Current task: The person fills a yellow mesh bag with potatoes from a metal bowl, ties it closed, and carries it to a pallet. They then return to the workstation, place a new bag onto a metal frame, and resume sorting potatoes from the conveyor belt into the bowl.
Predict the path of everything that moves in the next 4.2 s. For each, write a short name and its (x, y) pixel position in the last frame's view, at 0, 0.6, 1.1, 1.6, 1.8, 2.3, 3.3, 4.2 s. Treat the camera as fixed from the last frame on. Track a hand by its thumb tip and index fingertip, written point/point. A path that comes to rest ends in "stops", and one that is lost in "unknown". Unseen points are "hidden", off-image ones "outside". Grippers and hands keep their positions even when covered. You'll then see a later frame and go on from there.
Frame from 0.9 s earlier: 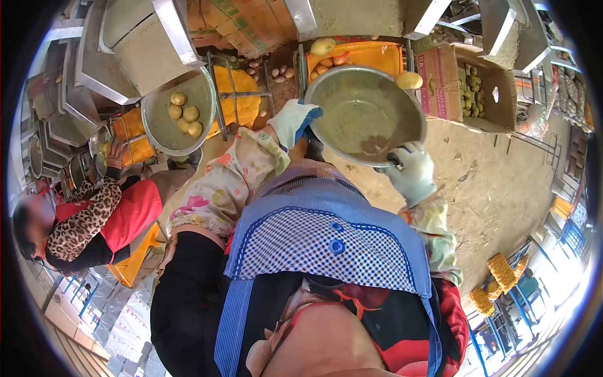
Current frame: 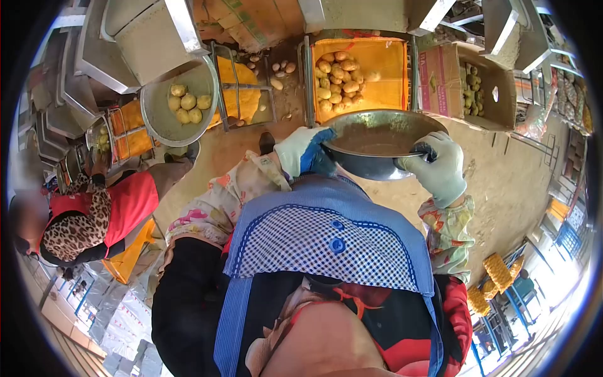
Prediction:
round metal bowl: (382, 141) (366, 87) (366, 77) (363, 77) (361, 82) stops
left hand: (333, 133)/(339, 141) (319, 95)/(319, 94) (295, 119)/(301, 116) (191, 147)/(196, 144) (166, 141)/(163, 137) (213, 104)/(209, 91) (130, 109)/(131, 107) (191, 128)/(195, 110)
right hand: (404, 161)/(416, 152) (378, 140)/(384, 133) (380, 126)/(381, 118) (365, 135)/(374, 112) (335, 141)/(343, 121) (301, 171)/(310, 157) (280, 168)/(292, 156) (277, 166)/(289, 156)

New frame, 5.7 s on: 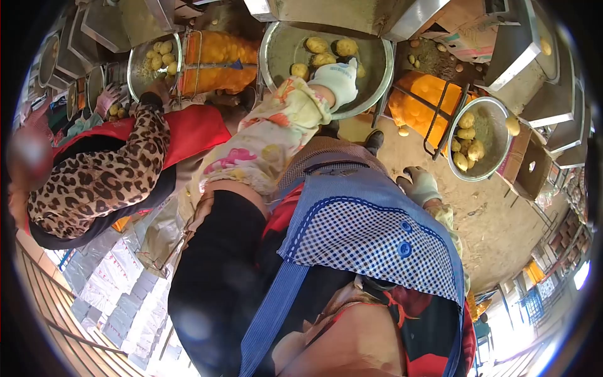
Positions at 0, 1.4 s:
left hand: (355, 87)/(349, 62) (184, 41)/(150, 46)

